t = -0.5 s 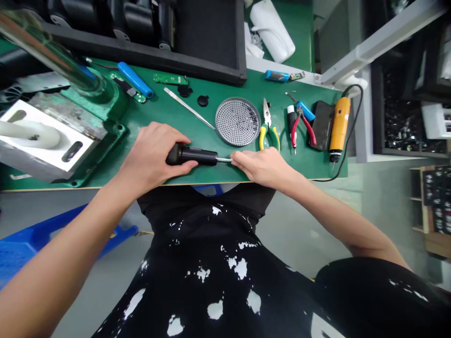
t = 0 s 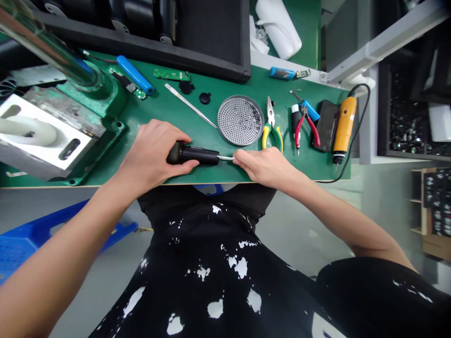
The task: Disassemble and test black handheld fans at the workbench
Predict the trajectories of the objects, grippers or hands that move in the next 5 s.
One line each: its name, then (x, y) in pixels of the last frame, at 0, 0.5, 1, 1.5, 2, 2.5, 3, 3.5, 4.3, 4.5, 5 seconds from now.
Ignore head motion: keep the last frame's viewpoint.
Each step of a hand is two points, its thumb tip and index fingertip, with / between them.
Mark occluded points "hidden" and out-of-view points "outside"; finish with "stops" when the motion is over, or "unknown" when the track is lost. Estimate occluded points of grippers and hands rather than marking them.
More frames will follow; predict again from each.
black handheld fan: (192, 155) (194, 155) (189, 153) (188, 153) (183, 151) (212, 174) (212, 173) (215, 172) (219, 173) (216, 174) (203, 176)
flat metal pry tool: (231, 159) (229, 160) (224, 159) (198, 153) (283, 101) stops
left hand: (195, 160)/(188, 143) (196, 161)/(190, 136) (196, 161)/(187, 123) (198, 166)/(185, 124) (187, 156)/(188, 149) (217, 188)/(217, 174) (210, 183)/(211, 170) (205, 175)/(209, 168) (207, 166)/(216, 162) (201, 163)/(214, 167) (206, 159)/(213, 171)
right hand: (236, 161)/(242, 164) (232, 161)/(238, 161) (226, 163)/(233, 160) (205, 157)/(215, 157) (288, 108)/(284, 103) (216, 183)/(212, 160) (219, 182)/(219, 159) (220, 176)/(221, 162) (236, 146)/(217, 147) (234, 146)/(214, 144) (199, 196)/(204, 148)

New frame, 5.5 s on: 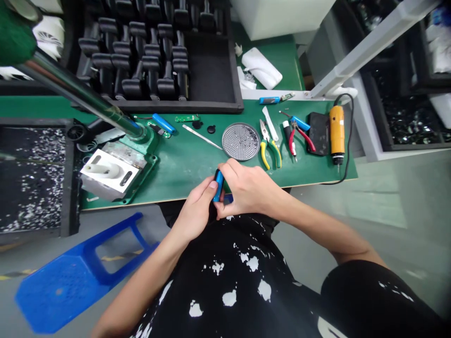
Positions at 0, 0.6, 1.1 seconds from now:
black handheld fan: (219, 191) (225, 184) (227, 176)
left hand: (218, 181)/(226, 188) (228, 191)/(226, 167) (212, 177)/(213, 162)
right hand: (217, 202)/(222, 178) (225, 198)/(226, 162) (243, 177)/(229, 157)

